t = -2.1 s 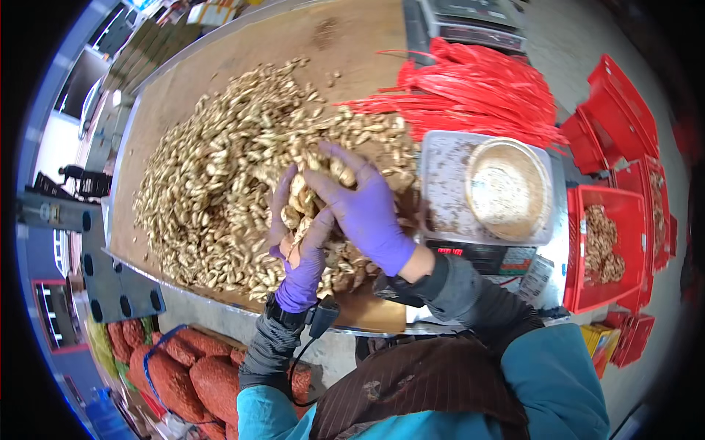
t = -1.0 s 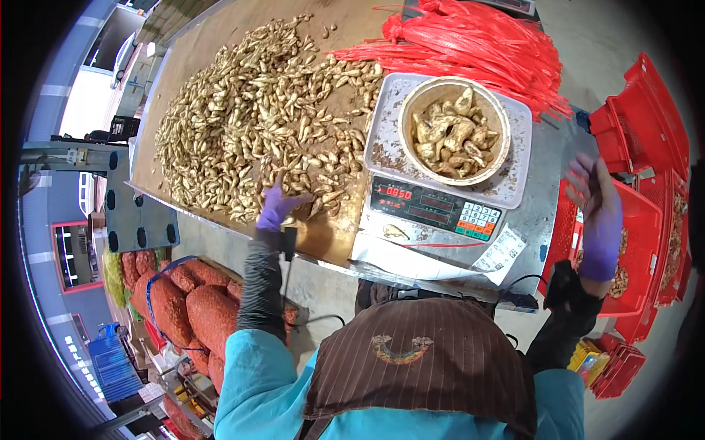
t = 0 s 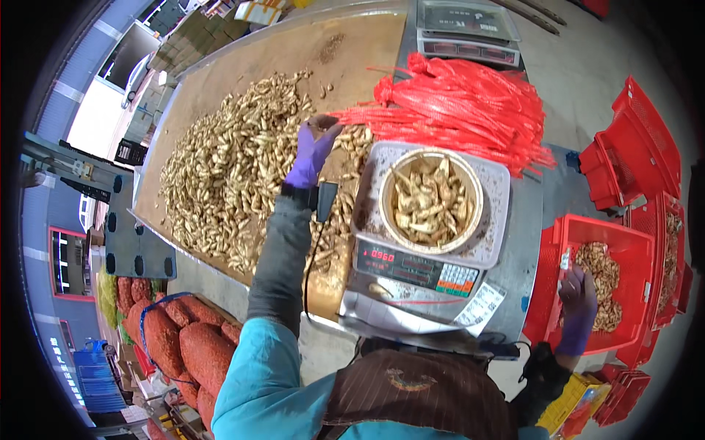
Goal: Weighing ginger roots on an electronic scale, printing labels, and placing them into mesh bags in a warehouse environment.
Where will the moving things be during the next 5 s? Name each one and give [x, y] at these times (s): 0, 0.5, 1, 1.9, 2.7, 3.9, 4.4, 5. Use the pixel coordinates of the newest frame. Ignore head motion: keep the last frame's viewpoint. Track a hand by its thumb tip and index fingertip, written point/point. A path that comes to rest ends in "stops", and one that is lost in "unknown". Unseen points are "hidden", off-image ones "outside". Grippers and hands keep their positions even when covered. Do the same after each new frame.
red mesh bag: hidden hidden hidden hidden [328, 122] [445, 261] [377, 273] [325, 282]
left hand: [345, 133]/[342, 124] [337, 115]/[338, 112] [352, 134]/[350, 132] [357, 155]/[354, 152] [306, 139]/[303, 138] [415, 275]/[418, 273] [339, 252]/[343, 253] [331, 311]/[298, 299]
right hand: [592, 276]/[576, 268] [586, 254]/[572, 247] [572, 249]/[558, 245] [524, 99]/[518, 112] [553, 192]/[532, 188] [427, 269]/[428, 265] [390, 313]/[389, 308] [347, 256]/[338, 258]

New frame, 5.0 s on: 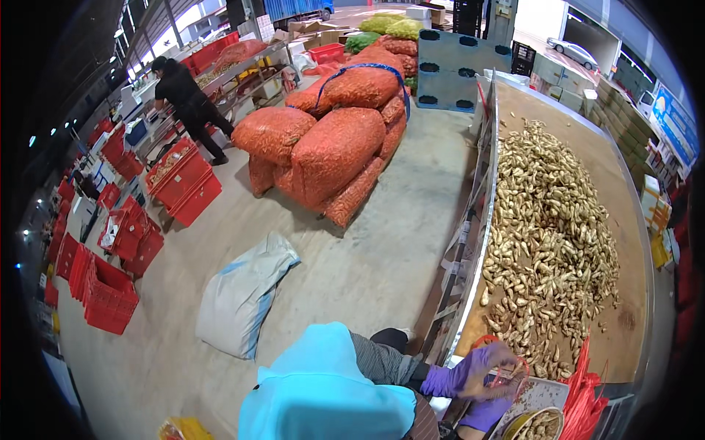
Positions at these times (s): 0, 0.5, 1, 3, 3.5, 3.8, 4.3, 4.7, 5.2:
round white and yellow plastic bowl: [534, 426] [534, 426] [534, 426] [563, 439] [585, 439] [599, 352] [603, 393] stops
bunch of ginger roots: [538, 429] [538, 429] [538, 429] outside outside [543, 437] [552, 437] [545, 433] [537, 439]
red mesh bag: [507, 365] [503, 353] [508, 369] outside outside [543, 437] [553, 436] [550, 429] [538, 434]
left hand: [508, 391]/[518, 360] [511, 371]/[513, 367] [513, 364]/[512, 363] [557, 420]/[585, 428] [577, 413]/[601, 423] [580, 363]/[576, 365] [572, 432]/[610, 394] outside [568, 398]/[555, 414]
right hand: [515, 377]/[511, 366] [513, 379]/[509, 369] [516, 383]/[513, 374] outside outside outside [593, 428]/[589, 423] outside/[552, 436] [552, 432]/[542, 434]

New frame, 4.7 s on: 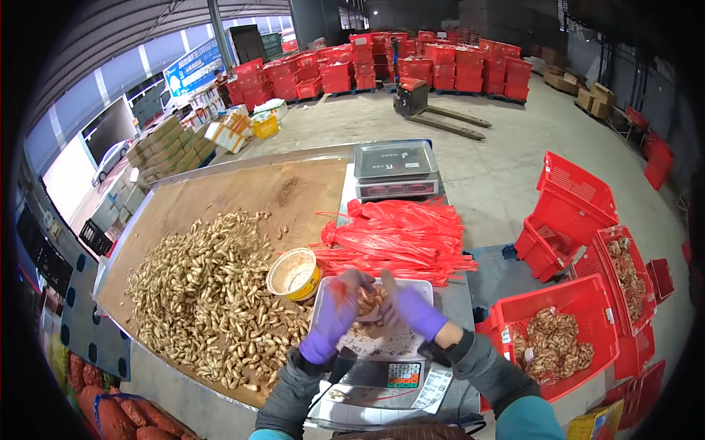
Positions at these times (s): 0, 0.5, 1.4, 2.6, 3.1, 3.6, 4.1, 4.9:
round white and yellow plastic bowl: [294, 274] [294, 274] [294, 274] [294, 274] [294, 274] [294, 274] [371, 307] [381, 310]
bunch of ginger roots: [369, 305] [384, 299] [386, 332] [389, 326] [400, 321] [447, 330] hidden hidden
red mesh bag: [363, 301] [377, 301] [391, 329] [392, 325] [404, 322] [449, 329] hidden hidden
left hand: [373, 284]/[372, 275] [323, 299]/[342, 308] [406, 327]/[405, 308] [403, 317]/[405, 308] [417, 331]/[416, 321] [382, 310]/[371, 288] [367, 359]/[373, 335] [237, 361]/[230, 328]
right hand: [369, 296]/[370, 296] [368, 296]/[370, 308] [407, 328]/[402, 323] [405, 321]/[408, 316] [448, 307]/[445, 309] [540, 305]/[538, 296] [570, 306]/[576, 288] [253, 339]/[271, 340]

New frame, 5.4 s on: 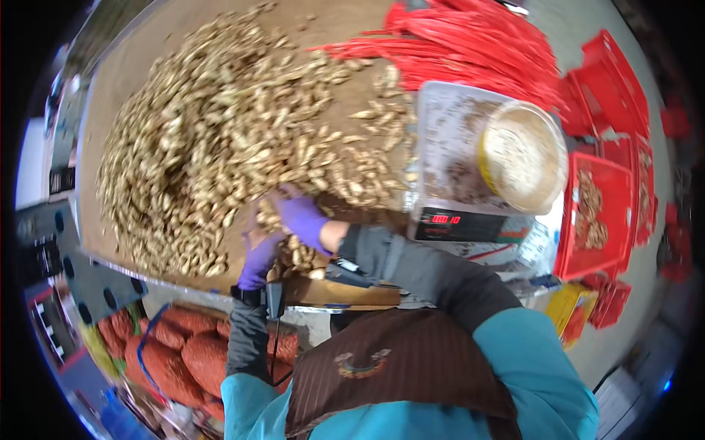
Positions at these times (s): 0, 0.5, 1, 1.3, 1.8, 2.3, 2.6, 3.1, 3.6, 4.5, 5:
small handful of ginger roots: [275, 225] [236, 229] [390, 140] [469, 127] [505, 158] [505, 158] [505, 158] [505, 158] [505, 158] hidden hidden
large handful of ginger roots: hidden hidden hidden hidden hidden hidden hidden hidden hidden [233, 211] [245, 196]
white strip of printed labels: [531, 249] [531, 249] [531, 249] [531, 249] [527, 258] [551, 281] [547, 272] [543, 280] [529, 277] stops
small white printed label: hidden hidden hidden hidden hidden [557, 304] [552, 290] [535, 265] [516, 138] stops
left hand: [284, 233]/[281, 211] [238, 221]/[246, 201] [470, 188]/[460, 150] [557, 187]/[564, 133] [537, 256]/[538, 234] [541, 290]/[537, 281] [543, 266]/[539, 265] [525, 239]/[519, 245] [393, 267]/[392, 264] [194, 217]/[189, 216] [259, 223]/[241, 209]
right hand: [270, 195]/[275, 189] [470, 238]/[468, 233] [496, 235]/[517, 217] [514, 231]/[531, 217] [542, 244]/[540, 242] [566, 261]/[560, 251] [554, 260]/[547, 253] [562, 257]/[562, 252] [582, 158]/[575, 155] [230, 168]/[239, 161] [243, 187]/[248, 175]

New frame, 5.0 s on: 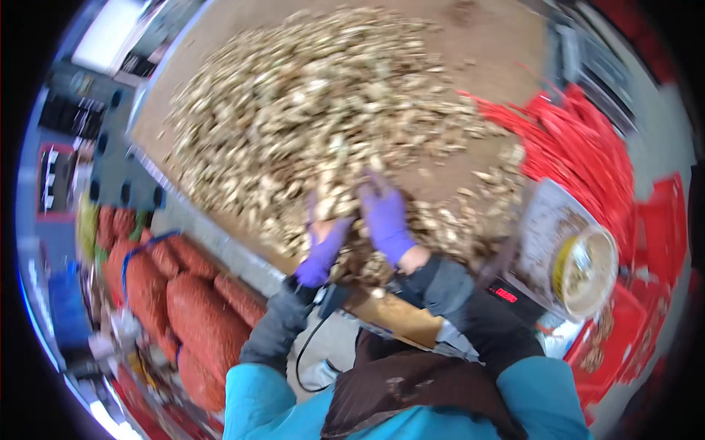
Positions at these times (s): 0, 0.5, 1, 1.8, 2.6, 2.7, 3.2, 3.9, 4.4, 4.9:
red mesh bag: [515, 337] [515, 337] [515, 337] [530, 333] [596, 362] [596, 361] [579, 359] [553, 383] [573, 348] [561, 320]
large handful of ginger roots: [344, 192] [592, 247] [584, 271] stops
single ginger root: [481, 321] [481, 321] [481, 321] [481, 321] [482, 323] [481, 322] [512, 300] hidden hidden hidden
left hand: [346, 223]/[331, 201] [595, 279]/[593, 234] [612, 260]/[618, 246] [538, 275]/[528, 259] [494, 324]/[493, 311] [493, 321]/[491, 308] [518, 317]/[517, 300] [479, 314]/[479, 312] [572, 346]/[576, 326] [571, 336]/[569, 336]
right hand: [358, 186]/[361, 176] [613, 254]/[612, 228] [643, 281]/[642, 257] [550, 333]/[556, 324] [605, 348]/[609, 349] [603, 350]/[608, 351] [586, 362]/[591, 361] [569, 381]/[572, 376] [577, 357]/[573, 350] [575, 347]/[572, 340]

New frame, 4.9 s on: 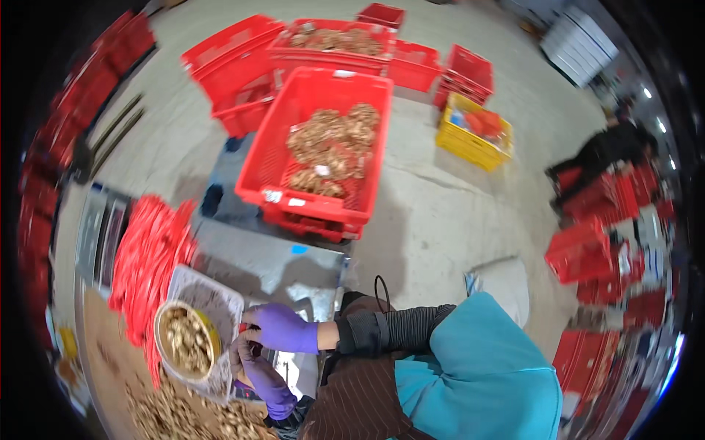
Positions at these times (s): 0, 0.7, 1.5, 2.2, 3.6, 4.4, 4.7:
round white and yellow plastic bowl: [186, 340] [186, 340] [186, 340] [186, 340] [186, 340] [184, 352] [169, 379]
red mesh bag: [243, 332] [281, 331] [282, 345] [277, 380] [276, 387] [259, 361] [254, 368]
large handful of ginger roots: [187, 340] [187, 340] [187, 340] [187, 340] [187, 340] [184, 351] [169, 378]
left hand: [237, 344]/[242, 339] [255, 320]/[249, 317] [248, 381]/[253, 378] [256, 396]/[256, 391] [244, 432]/[251, 428] [209, 380]/[210, 377] [202, 404]/[202, 399]
right hand: [243, 337]/[248, 327] [274, 323]/[276, 322] [257, 297]/[260, 313] [261, 391]/[267, 390] [256, 359]/[269, 357] [230, 302]/[233, 316] [230, 315]/[231, 325]

